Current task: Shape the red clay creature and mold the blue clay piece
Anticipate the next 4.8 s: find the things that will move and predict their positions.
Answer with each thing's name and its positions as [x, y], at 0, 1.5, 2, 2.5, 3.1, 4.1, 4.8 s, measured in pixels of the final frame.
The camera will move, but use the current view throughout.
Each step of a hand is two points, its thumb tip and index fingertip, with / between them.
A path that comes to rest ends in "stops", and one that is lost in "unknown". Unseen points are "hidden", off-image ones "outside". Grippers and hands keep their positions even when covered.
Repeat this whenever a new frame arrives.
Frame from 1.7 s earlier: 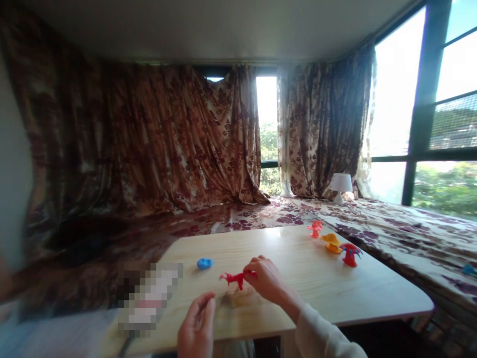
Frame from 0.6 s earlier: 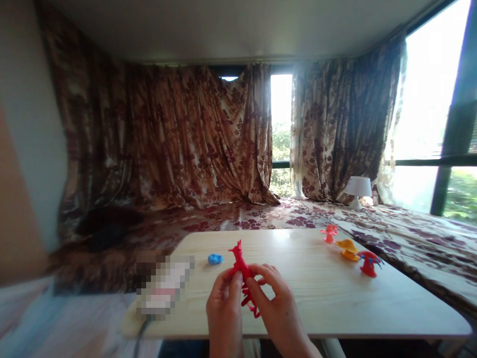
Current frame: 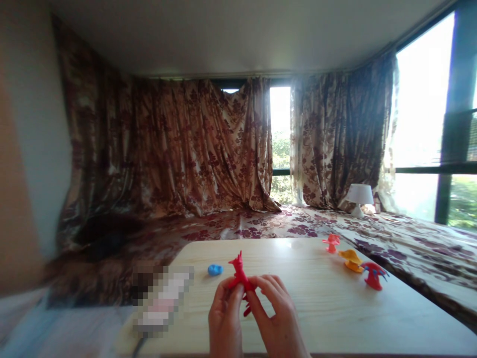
red many-legged clay creature: [243, 281] [254, 298] [253, 301] [251, 305] [261, 311] [263, 273] [270, 287]
left hand: [243, 283]/[240, 280] [241, 294]/[248, 282] [241, 295]/[249, 287] [242, 287]/[244, 286] [246, 291]/[248, 286] [255, 274]/[260, 274] [257, 284]/[265, 289]
right hand: [251, 289]/[243, 287] [252, 283]/[249, 282] [250, 285]/[247, 285] [246, 290]/[244, 291] [259, 291]/[253, 289] [275, 263]/[269, 260] [288, 286]/[280, 289]

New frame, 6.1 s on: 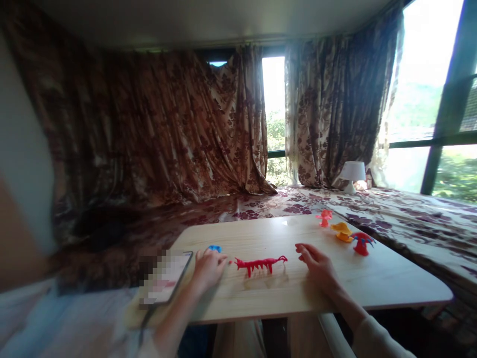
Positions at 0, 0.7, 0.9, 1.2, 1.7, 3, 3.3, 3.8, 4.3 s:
small red clay piece: [230, 263] [265, 276] [271, 282] hidden hidden hidden hidden hidden [281, 287]
left hand: [227, 261]/[226, 258] [265, 276]/[270, 282] [267, 277]/[274, 289] [266, 288]/[272, 293] [266, 289]/[272, 295] [266, 288]/[271, 295] [266, 288]/[272, 296] [266, 289]/[271, 296] [266, 286]/[272, 286]
right hand: [298, 246]/[294, 246] [267, 282]/[261, 284] [276, 279]/[274, 286] [291, 277]/[289, 287] [296, 291]/[283, 291] [302, 299]/[283, 293] [301, 304]/[283, 293] [300, 298]/[288, 290] [284, 281]/[280, 287]

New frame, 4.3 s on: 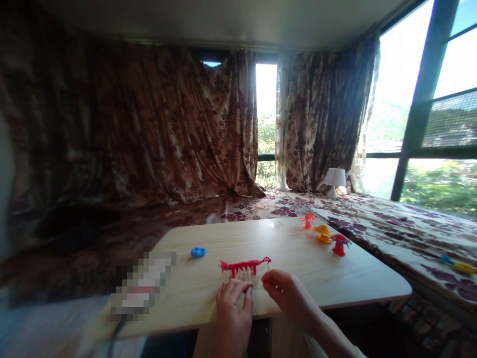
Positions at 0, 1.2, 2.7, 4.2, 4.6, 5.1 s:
red many-legged clay creature: [244, 266] [244, 266] [250, 261] [251, 261] [247, 258] [278, 218]
small red clay piece: [264, 286] [253, 289] hidden hidden hidden hidden
left hand: [249, 286]/[255, 286] [251, 278]/[256, 294] [256, 259]/[256, 262] [253, 259]/[254, 267] [245, 257]/[242, 249] [277, 220]/[274, 217]
right hand: [267, 280]/[263, 287] [257, 282]/[256, 292] [260, 254]/[256, 259] [259, 255]/[256, 260] [300, 255]/[295, 256] [313, 251]/[306, 253]

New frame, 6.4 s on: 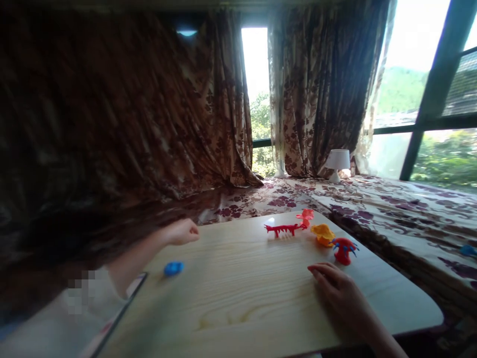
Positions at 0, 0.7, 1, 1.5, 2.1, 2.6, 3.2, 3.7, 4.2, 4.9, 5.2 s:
blue clay lump: [174, 268] [229, 283] [226, 286] [229, 281] [231, 282] [228, 280] [230, 283] [224, 283] [231, 283] [241, 291] hidden
left hand: [203, 239]/[203, 235] [229, 290]/[236, 292] [222, 299]/[228, 291] [214, 290]/[222, 283] [215, 288]/[217, 285] [216, 291]/[220, 275] [222, 298]/[224, 277] [215, 294]/[219, 276] [218, 292]/[223, 287] [199, 323]/[208, 318] [202, 321]/[208, 314]
right hand: [312, 271]/[305, 271] [228, 301]/[220, 285] [224, 291]/[229, 302] [218, 294]/[220, 277] [220, 286]/[224, 287] [224, 291]/[228, 282] [234, 282]/[232, 274] [217, 303]/[217, 291] [230, 283]/[229, 268] [228, 290]/[235, 302] [247, 310]/[238, 308]

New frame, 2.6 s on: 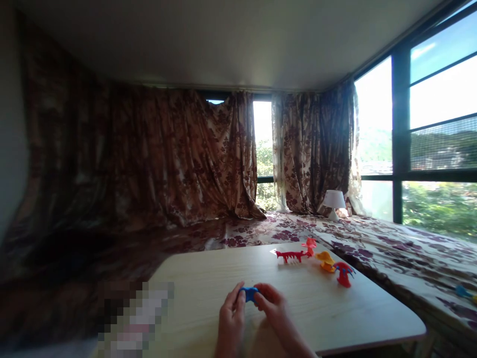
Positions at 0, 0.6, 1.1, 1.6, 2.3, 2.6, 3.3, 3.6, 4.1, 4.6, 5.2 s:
blue clay lump: [250, 293] [252, 294] [248, 293] [254, 293] [261, 305] hidden hidden hidden hidden hidden hidden
left hand: [246, 292]/[245, 284] [251, 298]/[250, 285] [247, 292]/[245, 284] [248, 293]/[250, 291] [231, 322]/[237, 321] [232, 323]/[236, 319] [229, 322]/[234, 317] stops
right hand: [253, 292]/[252, 291] [260, 284]/[255, 284] [249, 299]/[245, 296] [258, 284]/[252, 279] [251, 300]/[257, 312] [269, 317]/[260, 318] [248, 314]/[244, 296] [263, 331]/[253, 302] [257, 351]/[247, 316] [257, 338]/[246, 314] [237, 311]/[237, 297]

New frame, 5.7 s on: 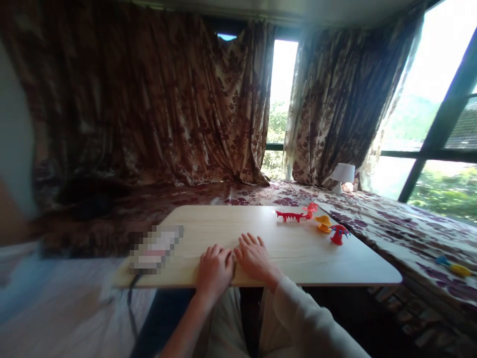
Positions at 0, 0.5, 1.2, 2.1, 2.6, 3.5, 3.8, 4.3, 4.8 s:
blue clay lump: hidden hidden hidden hidden hidden [264, 248] [249, 246] [248, 252] [246, 254]
left hand: [230, 255]/[233, 255] [229, 256]/[233, 255] [230, 257]/[233, 255] [229, 256]/[232, 254] [229, 256]/[232, 255] [245, 251]/[247, 245] [252, 253]/[248, 240] [243, 248]/[249, 245] [243, 248]/[248, 253]
right hand: [238, 249]/[239, 239] [239, 250]/[237, 242] [255, 247]/[251, 241] [249, 241]/[248, 232] [251, 241]/[251, 231] [262, 243]/[256, 240] [257, 242]/[247, 239] [250, 254]/[245, 244] [249, 252]/[245, 255]

